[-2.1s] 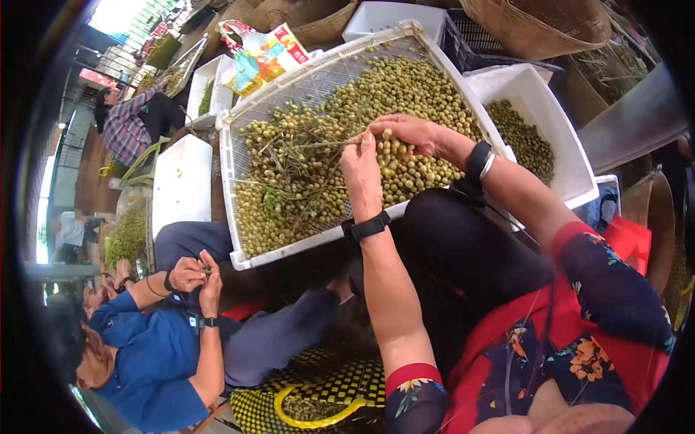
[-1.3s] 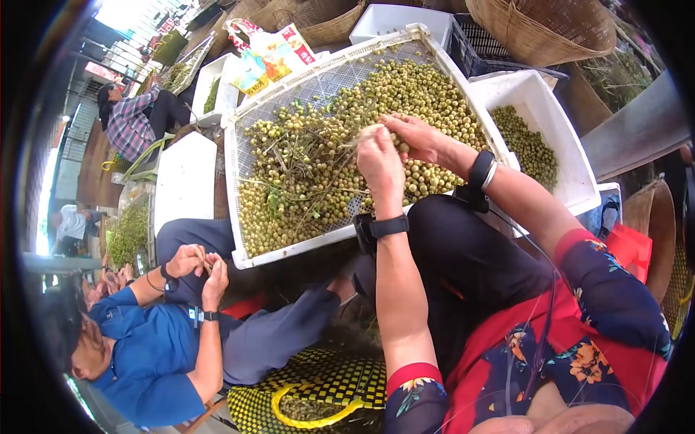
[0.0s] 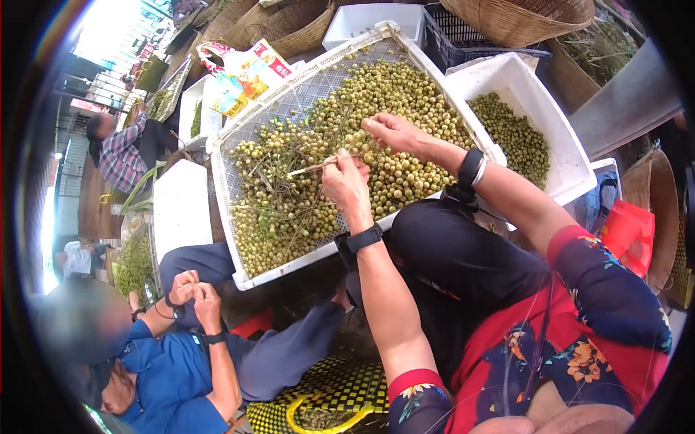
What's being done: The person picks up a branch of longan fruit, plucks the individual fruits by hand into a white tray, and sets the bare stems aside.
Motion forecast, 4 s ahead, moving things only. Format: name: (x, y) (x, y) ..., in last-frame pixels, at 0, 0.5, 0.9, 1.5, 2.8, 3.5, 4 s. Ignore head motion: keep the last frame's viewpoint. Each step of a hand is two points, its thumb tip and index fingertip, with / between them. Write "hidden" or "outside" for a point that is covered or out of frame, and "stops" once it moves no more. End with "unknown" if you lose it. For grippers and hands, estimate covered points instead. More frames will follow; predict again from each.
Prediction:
longan branch: (335, 162) (350, 159) (329, 168) (318, 176) (330, 162) (339, 160) (329, 163)
left hand: (341, 148)/(350, 155) (359, 150)/(362, 157) (347, 153)/(350, 154) (324, 157)/(328, 158) (340, 143)/(345, 146) (342, 146)/(349, 152) (338, 151)/(341, 153)
right hand: (365, 123)/(368, 133) (366, 130)/(374, 139) (353, 141)/(351, 139) (375, 129)/(371, 118) (366, 153)/(363, 152) (370, 148)/(370, 147) (371, 136)/(372, 149)

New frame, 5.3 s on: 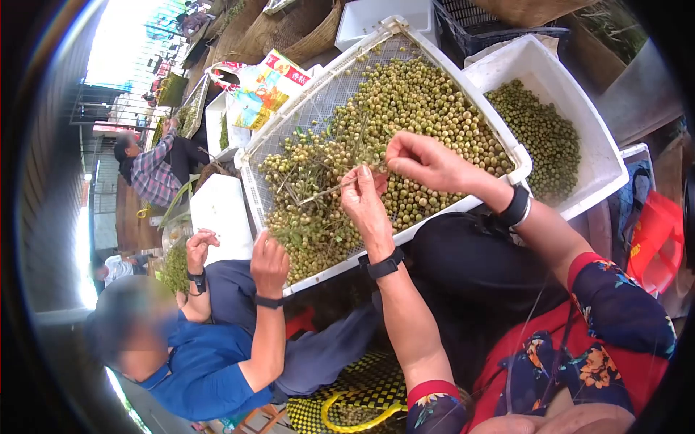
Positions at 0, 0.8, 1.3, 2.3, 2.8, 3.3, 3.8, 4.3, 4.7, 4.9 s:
longan branch: (350, 181) (355, 281) (352, 324) hidden hidden hidden hidden hidden hidden hidden
leafy longan branch bunch: hidden hidden hidden hidden hidden hidden (326, 192) (338, 181) (355, 176) (353, 171)
left hand: (361, 168)/(363, 167) (367, 267)/(371, 259) (365, 309)/(372, 301) (359, 308)/(358, 299) (370, 206)/(352, 199) (371, 165)/(353, 158) (325, 185)/(333, 188) (334, 176)/(340, 172) (365, 175)/(359, 169) (361, 171)/(349, 167)
right hand: (393, 165)/(397, 163) (395, 263)/(405, 250) (388, 320)/(396, 321) (467, 142)/(458, 134) (381, 163)/(364, 149) (375, 153)/(360, 152) (382, 160)/(380, 157) (367, 152)/(365, 147) (355, 174)/(353, 165) (360, 171)/(356, 161)

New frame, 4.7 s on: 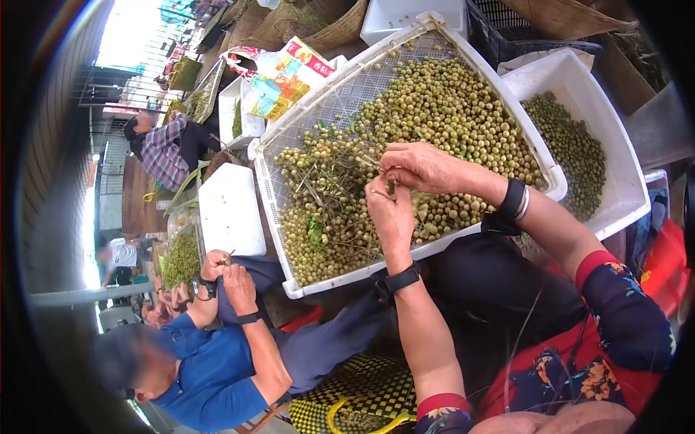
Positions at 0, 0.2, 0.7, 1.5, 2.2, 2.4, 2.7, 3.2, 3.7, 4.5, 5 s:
leafy longan branch bunch: (389, 184) (388, 180) (389, 186) (381, 181) (384, 173) (388, 172) (387, 176) (363, 194) (363, 184) (343, 204) (339, 208)
left hand: (399, 184)/(392, 175) (396, 180)/(382, 174) (386, 177)/(395, 180) (379, 171)/(389, 170) (363, 172)/(372, 172) (369, 172)/(378, 172) (372, 172)/(379, 173) (346, 184)/(355, 183) (347, 168)/(357, 172) (324, 192)/(329, 200) (319, 197)/(325, 203)
right hand: (392, 183)/(390, 174) (397, 181)/(394, 169) (402, 157)/(398, 152) (408, 181)/(404, 174) (440, 124)/(430, 134) (451, 103)/(422, 128) (427, 170)/(426, 185) (451, 139)/(453, 139) (396, 196)/(384, 202) (431, 168)/(436, 168) (433, 179)/(432, 187)

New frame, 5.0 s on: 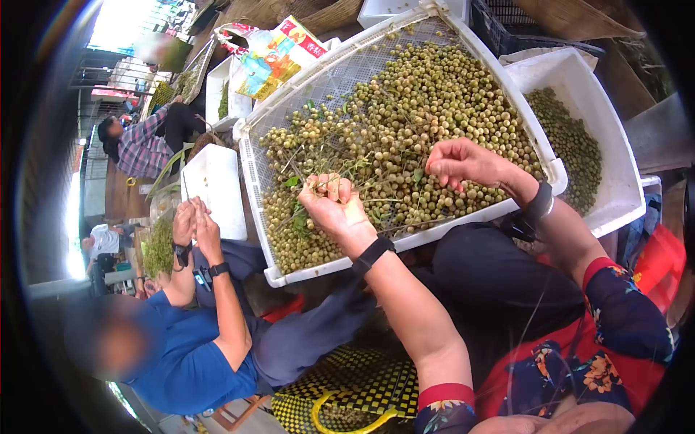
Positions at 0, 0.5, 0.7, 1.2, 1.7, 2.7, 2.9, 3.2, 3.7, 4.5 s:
leafy longan branch bunch: (328, 189) (307, 340) (359, 355) hidden hidden hidden hidden hidden hidden hidden
longan branch with pale stem: hidden hidden hidden hidden (368, 158) (360, 159) (365, 157) (384, 143) (362, 151) (372, 143)
left hand: (307, 176)/(313, 183) (268, 334)/(279, 326) (353, 350)/(358, 351) (373, 263)/(348, 248) (414, 167)/(400, 155) (382, 151)/(390, 151) (383, 149)/(391, 152) (392, 145)/(399, 151) (368, 146)/(376, 151) (384, 136)/(395, 141)
right hand: (432, 162)/(431, 171) (440, 176)/(434, 171) (413, 229)/(397, 212) (400, 201)/(402, 199) (432, 117)/(431, 120) (396, 161)/(389, 168) (400, 160)/(408, 160) (413, 159)/(421, 155) (434, 158)/(444, 159) (407, 136)/(407, 143)

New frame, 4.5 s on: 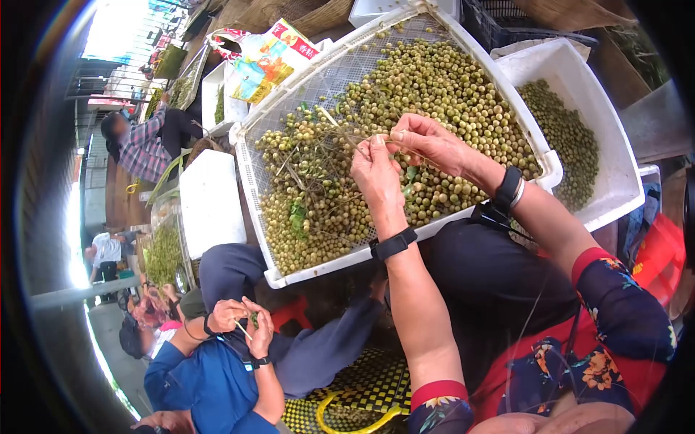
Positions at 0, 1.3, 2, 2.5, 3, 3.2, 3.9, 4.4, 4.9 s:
long thin longan branch: hidden hidden (348, 193) (358, 168) (353, 168) (338, 177) (344, 159) (348, 160) (347, 171)
left hand: (374, 135)/(386, 139) (380, 148)/(388, 145) (342, 184)/(352, 181) (359, 158)/(368, 153) (338, 161)/(346, 156) (319, 167)/(326, 162) (344, 147)/(355, 144) (345, 149)/(354, 145) (334, 158)/(341, 157)
right hand: (396, 134)/(397, 141) (376, 169)/(377, 161) (407, 127)/(404, 135) (380, 163)/(366, 152) (403, 141)/(403, 134) (413, 139)/(408, 131) (378, 161)/(379, 152) (382, 158)/(382, 157) (412, 115)/(414, 112)

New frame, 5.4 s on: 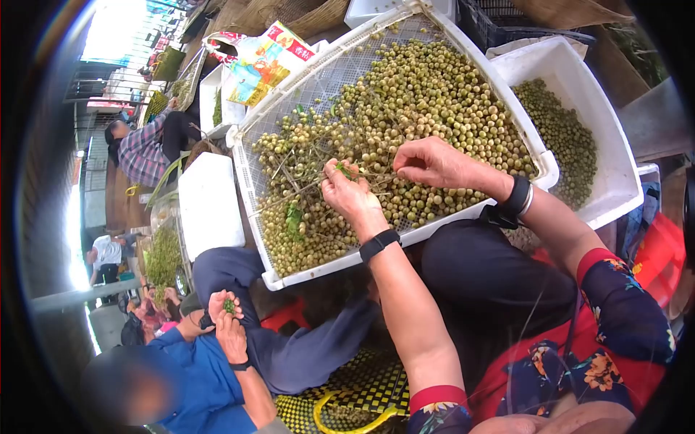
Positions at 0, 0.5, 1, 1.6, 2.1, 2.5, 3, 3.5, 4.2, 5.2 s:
long thin longan branch: (342, 174) (332, 180) (329, 184) (361, 156) (367, 147) (377, 150) (363, 178) (309, 329) hidden hidden
left hand: (325, 161)/(332, 160) (313, 171)/(319, 168) (306, 176)/(314, 172) (374, 156)/(377, 153) (388, 148)/(390, 149) (382, 144)/(387, 144) (366, 172)/(369, 171) (321, 325)/(323, 315) (445, 343)/(436, 346) (395, 170)/(381, 164)
right hand: (400, 177)/(397, 167) (415, 165)/(413, 155) (416, 170)/(410, 159) (403, 151)/(402, 149) (407, 134)/(405, 134) (415, 146)/(413, 142) (391, 178)/(399, 171) (415, 142)/(414, 141) (451, 175)/(449, 172) (395, 118)/(390, 114)

